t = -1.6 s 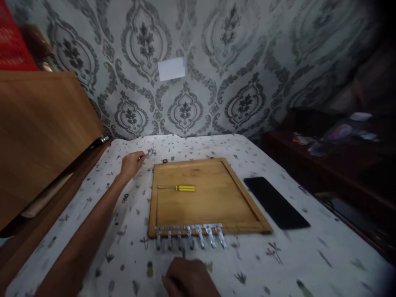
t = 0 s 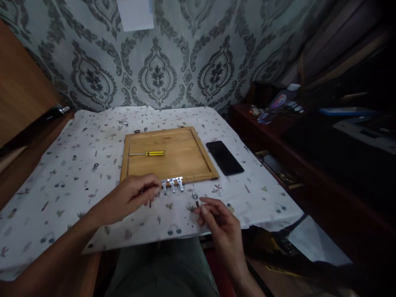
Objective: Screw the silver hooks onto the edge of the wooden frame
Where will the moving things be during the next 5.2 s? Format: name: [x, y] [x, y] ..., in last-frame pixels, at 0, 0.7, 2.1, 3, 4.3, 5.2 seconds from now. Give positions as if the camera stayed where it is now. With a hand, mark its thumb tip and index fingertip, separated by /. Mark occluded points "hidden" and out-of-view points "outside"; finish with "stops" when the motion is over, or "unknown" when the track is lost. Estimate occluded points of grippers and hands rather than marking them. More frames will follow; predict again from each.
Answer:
silver metal hook: [196, 200] [191, 182] stops
left hand: [160, 188]/[158, 196] [179, 171]/[176, 179] [192, 195]/[185, 183] [190, 190]/[185, 182] stops
right hand: [202, 205]/[199, 201] [191, 183]/[194, 179] [189, 184]/[190, 178] [195, 184]/[194, 179] [200, 188]/[195, 173] [200, 187]/[194, 172]

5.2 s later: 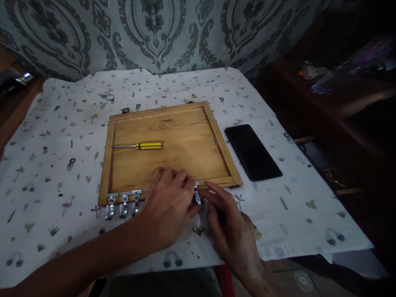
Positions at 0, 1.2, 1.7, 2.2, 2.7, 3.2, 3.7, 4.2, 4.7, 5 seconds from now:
yellow-handled screwdriver: [140, 146] [140, 146] [140, 146] [140, 146] [140, 146] [140, 146] [140, 146] [140, 146] [145, 144] [208, 132]
left hand: [195, 203]/[191, 189] [196, 202]/[191, 188] [196, 202]/[191, 190] [195, 201]/[190, 191] [196, 206]/[189, 193] [195, 204]/[189, 192] [197, 202]/[190, 191] [200, 205]/[196, 178] [199, 203]/[195, 181] [196, 204]/[189, 191]
right hand: [211, 204]/[204, 182] [206, 204]/[202, 185] [203, 201]/[203, 184] [202, 200]/[204, 182] [202, 199]/[203, 182] [200, 199]/[202, 182] [201, 198]/[200, 183] [175, 155]/[168, 147] [158, 147]/[150, 139] [222, 115]/[233, 103]

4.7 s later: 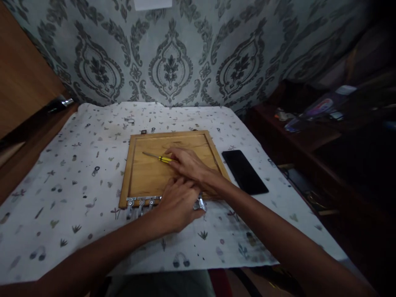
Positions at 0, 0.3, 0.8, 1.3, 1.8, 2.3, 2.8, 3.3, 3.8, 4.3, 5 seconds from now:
yellow-handled screwdriver: [161, 158] [212, 153] [245, 180] [237, 183] [232, 183] [228, 185] [230, 186] [226, 185] [224, 188] [224, 192] [226, 199]
left hand: [204, 210]/[201, 191] [202, 211]/[196, 200] [204, 211]/[197, 199] [204, 211]/[196, 199] [205, 211]/[197, 199] [203, 211]/[196, 199] [192, 247]/[188, 251] [188, 258]/[183, 262] [188, 259]/[183, 263] [188, 260]/[179, 264] [194, 225]/[187, 212]
right hand: [171, 162]/[165, 155] [222, 143]/[228, 136] [273, 155]/[257, 170] [260, 161]/[249, 191] [249, 156]/[245, 189] [238, 160]/[240, 193] [243, 167]/[243, 197] [246, 168]/[249, 200] [241, 171]/[242, 199] [242, 170]/[238, 199] [245, 172]/[234, 197]

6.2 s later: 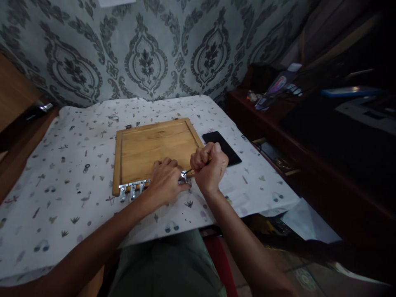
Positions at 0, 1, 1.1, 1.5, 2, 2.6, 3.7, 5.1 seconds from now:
left hand: [189, 184]/[180, 177] [191, 182]/[180, 178] [190, 182]/[180, 178] [188, 184]/[180, 179] [188, 185]/[181, 179] [190, 186]/[180, 177] [190, 183]/[181, 177] [190, 226]/[181, 232]
right hand: [215, 137]/[207, 162] [213, 137]/[207, 163] [212, 138]/[207, 163] [211, 138]/[206, 163] [209, 137]/[206, 162] [206, 138]/[205, 162] [208, 135]/[206, 159] [203, 135]/[204, 160]

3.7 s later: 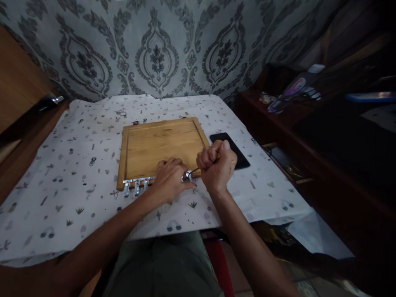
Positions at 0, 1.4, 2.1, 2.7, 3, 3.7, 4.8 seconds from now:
yellow-handled screwdriver: [210, 162] [208, 161] [208, 155] [209, 156] [209, 157] [200, 158] [204, 157]
left hand: [195, 184]/[186, 176] [193, 227]/[184, 233] [191, 230]/[185, 231] [190, 232]/[185, 232] [190, 233]/[185, 231] [170, 197]/[167, 200] unknown
right hand: [221, 135]/[215, 160] [215, 135]/[213, 161] [215, 132]/[218, 161] [216, 135]/[219, 160] [217, 136]/[218, 161] [205, 133]/[208, 158] [212, 133]/[212, 157]

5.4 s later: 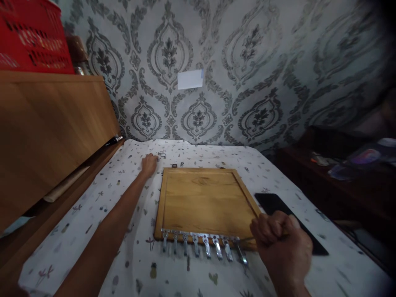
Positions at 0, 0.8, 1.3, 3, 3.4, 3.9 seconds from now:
yellow-handled screwdriver: [270, 234] [268, 232] [272, 237] [278, 237] stops
small screw: hidden hidden [186, 173] [238, 238] stops
left hand: [160, 161]/[157, 157] [159, 161]/[157, 157] [185, 175]/[184, 175] [237, 239]/[232, 240] [239, 240]/[232, 239] [237, 238]/[228, 238]
right hand: [278, 209]/[278, 237] [284, 208]/[280, 240] [281, 211]/[279, 241] [295, 215]/[284, 244] stops

